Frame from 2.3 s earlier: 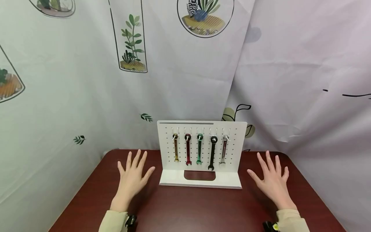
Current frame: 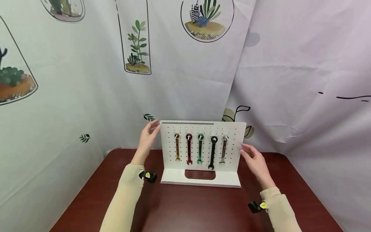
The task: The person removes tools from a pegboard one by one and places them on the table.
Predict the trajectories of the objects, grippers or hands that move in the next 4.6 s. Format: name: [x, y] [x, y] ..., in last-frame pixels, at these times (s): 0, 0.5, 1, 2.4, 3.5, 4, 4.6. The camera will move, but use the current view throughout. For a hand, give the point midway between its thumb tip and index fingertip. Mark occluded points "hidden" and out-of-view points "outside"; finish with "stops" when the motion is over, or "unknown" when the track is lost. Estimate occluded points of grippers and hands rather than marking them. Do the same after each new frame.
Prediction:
silver wrench: [224, 150] [224, 150] [223, 149] [226, 155] [250, 161] [254, 170] [253, 180]
right hand: [240, 148] [231, 150] [223, 151] [223, 152] [249, 156] [252, 166] [251, 175]

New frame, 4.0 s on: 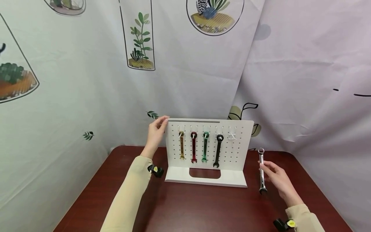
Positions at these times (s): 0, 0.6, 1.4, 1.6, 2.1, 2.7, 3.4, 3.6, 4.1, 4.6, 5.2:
silver wrench: [262, 171] [260, 180] [257, 187] stops
right hand: [260, 166] [258, 175] [254, 182] [254, 183] [254, 183] [254, 183] [254, 184] [254, 184] [254, 185] [254, 178] [239, 165]

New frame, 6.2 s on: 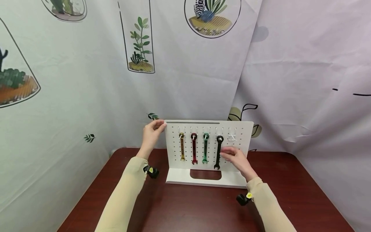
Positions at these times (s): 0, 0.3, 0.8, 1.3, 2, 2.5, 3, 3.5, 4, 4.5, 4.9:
black wrench: [219, 153] [219, 152] [218, 154] [219, 155] [221, 156] [223, 159] [236, 157] [255, 158] [268, 163] [271, 173] [271, 180]
right hand: [219, 152] [217, 153] [214, 155] [216, 154] [217, 155] [220, 157] [234, 155] [252, 156] [265, 160] [269, 168] [268, 175]

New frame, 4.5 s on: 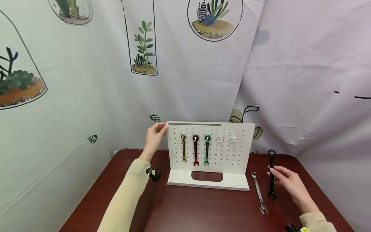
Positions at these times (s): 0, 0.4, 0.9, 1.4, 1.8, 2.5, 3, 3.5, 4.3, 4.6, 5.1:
black wrench: [272, 175] [272, 182] [272, 187] [271, 191] [270, 192] [271, 193] [271, 193] stops
right hand: [270, 170] [270, 177] [270, 181] [267, 184] [266, 186] [267, 189] [268, 189] [270, 191] [270, 192] [270, 191] [265, 183]

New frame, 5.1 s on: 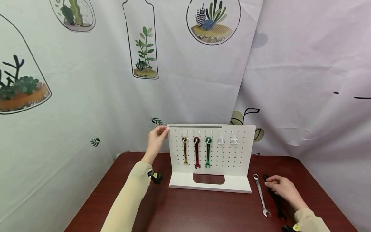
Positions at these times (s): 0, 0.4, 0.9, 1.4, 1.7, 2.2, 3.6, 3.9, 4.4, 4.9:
right hand: [266, 184] [256, 177] [241, 172] [228, 166] [222, 162] [216, 158] [204, 153] stops

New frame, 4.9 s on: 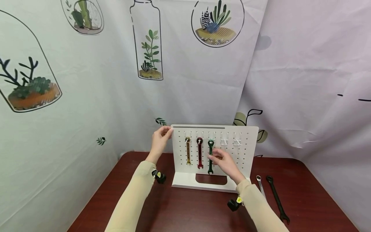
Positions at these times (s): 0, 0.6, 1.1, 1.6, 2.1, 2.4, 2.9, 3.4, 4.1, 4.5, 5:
green wrench: [210, 157] [210, 158] [212, 158] [218, 157] [226, 156] [234, 156] [249, 156] [263, 159] [284, 165] [292, 172] [293, 182]
right hand: [207, 156] [206, 157] [207, 158] [214, 156] [224, 154] [231, 154] [247, 154] [261, 159] [281, 164] [288, 170] [289, 178]

